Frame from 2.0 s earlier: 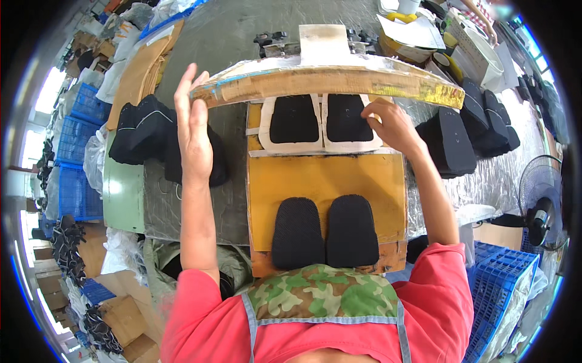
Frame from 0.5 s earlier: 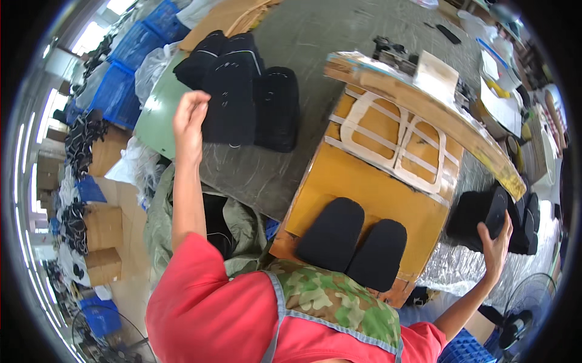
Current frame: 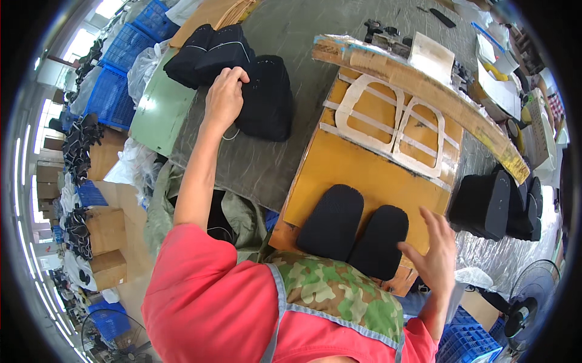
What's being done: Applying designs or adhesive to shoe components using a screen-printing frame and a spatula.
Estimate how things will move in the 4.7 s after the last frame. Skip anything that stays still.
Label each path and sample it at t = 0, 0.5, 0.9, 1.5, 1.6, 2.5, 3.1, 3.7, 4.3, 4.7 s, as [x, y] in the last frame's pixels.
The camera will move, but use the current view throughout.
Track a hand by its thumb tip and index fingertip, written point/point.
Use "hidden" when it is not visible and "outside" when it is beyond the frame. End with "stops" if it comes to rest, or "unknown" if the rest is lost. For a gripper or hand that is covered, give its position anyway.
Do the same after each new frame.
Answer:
wooden screen-printing frame: [425, 86] [425, 86] [425, 86] [425, 86] [425, 86] [425, 86] [425, 86] [425, 86] [425, 86] [446, 107]
black fabric shoe piece: [331, 221] [331, 221] [331, 221] [333, 224] [335, 222] [379, 118] [381, 116] [386, 117] [394, 123] [394, 123]
black fabric shoe piece: [380, 240] [381, 239] [423, 147] [417, 138] [417, 138] [417, 139] [418, 138] [418, 138] [420, 139] [435, 152]
left hand: [238, 84]/[243, 78] [300, 148]/[308, 137] [333, 214]/[353, 189] [332, 209]/[345, 207] [332, 202]/[343, 196] [382, 118]/[385, 92] [385, 120]/[387, 92] [389, 134]/[395, 106] [363, 102]/[359, 78] [304, 71]/[326, 53]
right hand: [408, 246]/[426, 210] [395, 241]/[401, 229] [439, 140]/[443, 137] [409, 128]/[422, 108] [408, 128]/[422, 108] [405, 135]/[422, 116] [403, 135]/[421, 114] [405, 135]/[422, 115] [412, 142]/[423, 124] [426, 206]/[429, 181]

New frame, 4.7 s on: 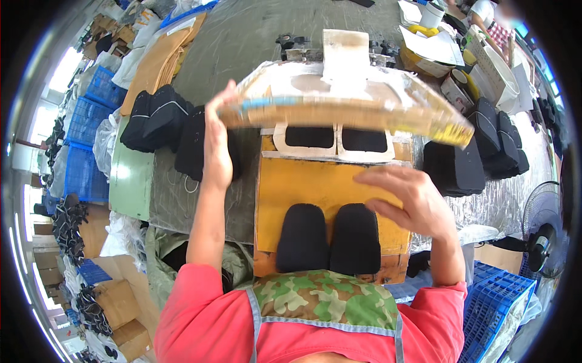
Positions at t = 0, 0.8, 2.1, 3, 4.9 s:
wooden screen-printing frame: [344, 95] [325, 119] [347, 121] [347, 82] [347, 82]
flat wooden spatula: [346, 49] [308, 96] [349, 66] [349, 48] [349, 48]
black fabric shoe piece: [309, 135] hidden hidden [317, 125] [204, 142]
black fabric shoe piece: [364, 139] hidden hidden [369, 131] [467, 158]
left hand: [212, 121]/[232, 93] [271, 171]/[269, 163] [257, 164]/[258, 155] [297, 115]/[299, 103] [182, 138]/[187, 130]
right hand: [375, 194]/[368, 170] [325, 105]/[324, 103] [372, 55]/[363, 42] [379, 123]/[381, 117] [367, 236]/[369, 203]

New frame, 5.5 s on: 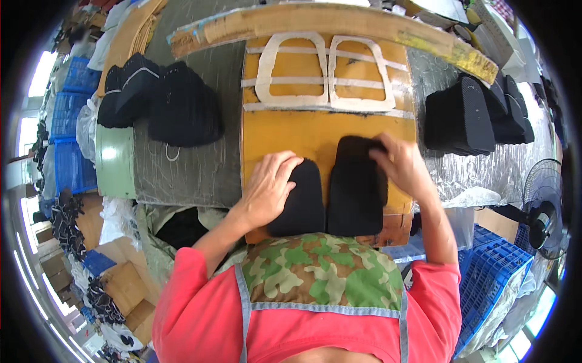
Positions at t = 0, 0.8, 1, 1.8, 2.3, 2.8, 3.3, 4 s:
wooden screen-printing frame: [332, 18] [332, 18] [332, 18] [332, 18] [332, 18] [332, 18] [332, 18] [332, 53]
black fabric shoe piece: [298, 197] [298, 198] [281, 172] [302, 76] [300, 74] [304, 73] [303, 72] hidden
black fabric shoe piece: [360, 174] [356, 77] [357, 81] [359, 81] [355, 78] [357, 78] [359, 76] hidden
left hand: [290, 184]/[299, 162] [286, 172]/[296, 164] [261, 157]/[264, 142] [309, 63]/[304, 46] [311, 73]/[304, 46] [318, 65]/[314, 40] [313, 66]/[302, 43] [224, 121]/[240, 111]
right hand: [374, 157]/[381, 148] [348, 66]/[355, 46] [341, 73]/[359, 47] [338, 96]/[355, 50] [346, 75]/[357, 51] [346, 74]/[358, 52] [349, 74]/[360, 51] [396, 90]/[389, 62]

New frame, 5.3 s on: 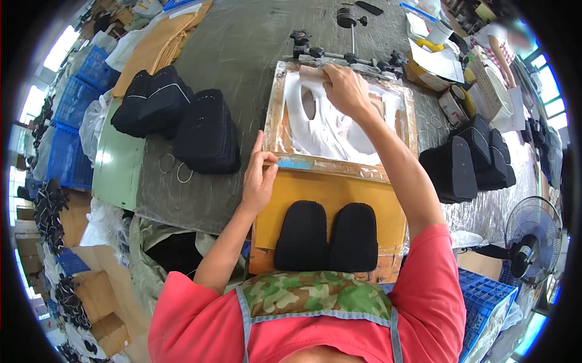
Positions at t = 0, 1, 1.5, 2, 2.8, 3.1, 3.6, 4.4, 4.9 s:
wooden screen-printing frame: [344, 120] [385, 90] [356, 86] stops
flat wooden spatula: [317, 75] [363, 52] stops
black fabric shoe piece: hidden [339, 122] [313, 122] [305, 123] [296, 150] [186, 145] [203, 131] stops
black fabric shoe piece: hidden [387, 132] [362, 131] [465, 165] stops
black fabric shoe piece: [353, 237] [353, 237] [353, 237] [353, 237] [353, 237] [353, 237] [353, 237] [363, 133] [357, 134]
left hand: [271, 165]/[271, 160] [243, 90]/[237, 58] [289, 116]/[291, 104] [286, 112]/[284, 108] [272, 146]/[269, 141] [164, 139]/[163, 134] [182, 121]/[181, 117] [293, 226]/[299, 207] [292, 225]/[299, 220]
right hand: [326, 83]/[325, 80] [440, 177]/[429, 173] [372, 125]/[375, 119] [478, 162]/[480, 151] [449, 180]/[469, 153] [452, 178]/[476, 148] [363, 239]/[366, 204] [375, 110]/[378, 101] [349, 123]/[357, 104]

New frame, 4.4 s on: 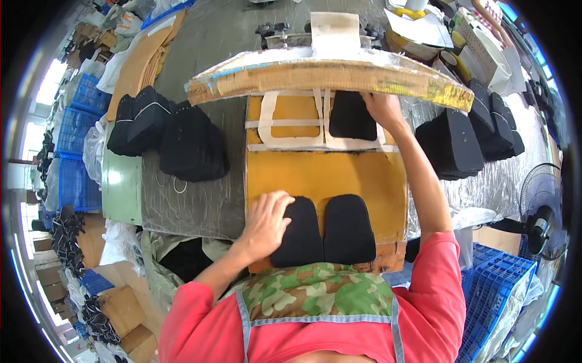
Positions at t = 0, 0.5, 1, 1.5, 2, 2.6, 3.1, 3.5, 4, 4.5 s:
wooden screen-printing frame: [331, 69] [331, 69] [331, 69] [331, 69] [331, 69] [308, 87] [319, 105] [317, 107] [313, 108] [312, 107]
flat wooden spatula: [335, 32] [335, 32] [335, 32] [335, 32] [335, 32] [335, 32] [335, 63] [359, 70] [291, 72] [324, 67]
black fabric shoe piece: [296, 231] [295, 232] [288, 116] [296, 115] [296, 113] [290, 130] hidden hidden hidden hidden
black fabric shoe piece: [353, 115] [346, 117] [340, 114] [344, 115] [345, 114] [346, 129] hidden hidden hidden hidden
left hand: [287, 221]/[290, 201] [287, 220]/[291, 214] [278, 92]/[278, 84] [305, 108]/[298, 85] [302, 109]/[302, 88] [187, 128]/[210, 98] [258, 160]/[257, 157] stops
right hand: [362, 90]/[363, 80] [337, 108]/[342, 87] [319, 129]/[331, 86] [324, 124]/[336, 88] [334, 112]/[340, 91] [353, 171]/[349, 152] [344, 63]/[340, 52] [363, 72]/[357, 65] [304, 79]/[306, 73] [341, 69]/[336, 65]

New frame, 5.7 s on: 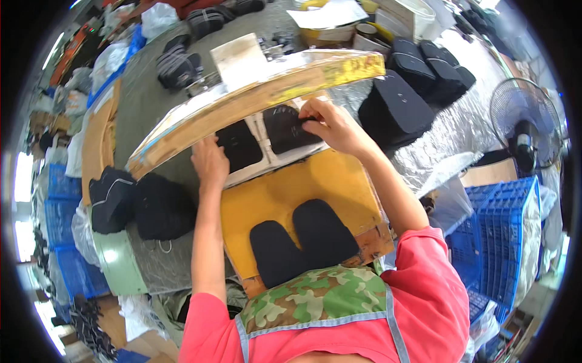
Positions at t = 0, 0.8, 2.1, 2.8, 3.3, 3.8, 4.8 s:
wooden screen-printing frame: [255, 95] [255, 95] [255, 95] [255, 95] [255, 95] [255, 95] [234, 141]
black fabric shoe piece: [238, 145] [121, 231] [150, 203] stops
black fabric shoe piece: [291, 127] [414, 99] [404, 102] stops
black fabric shoe piece: [276, 251] [276, 251] [276, 251] [247, 212] [242, 145] [242, 144] hidden
black fabric shoe piece: [325, 231] [325, 231] [296, 124] [290, 124] [288, 127] [285, 125] hidden
left hand: [219, 149]/[214, 140] [111, 241]/[104, 234] [269, 248]/[264, 230] [230, 206]/[228, 196] [244, 133]/[231, 114] [248, 134]/[237, 118] [206, 204]/[212, 196]
right hand: [307, 129]/[304, 119] [428, 86]/[426, 73] [290, 98]/[294, 91] [275, 130]/[277, 102] [277, 148]/[278, 105] [276, 146]/[278, 105] [278, 117]/[264, 99]

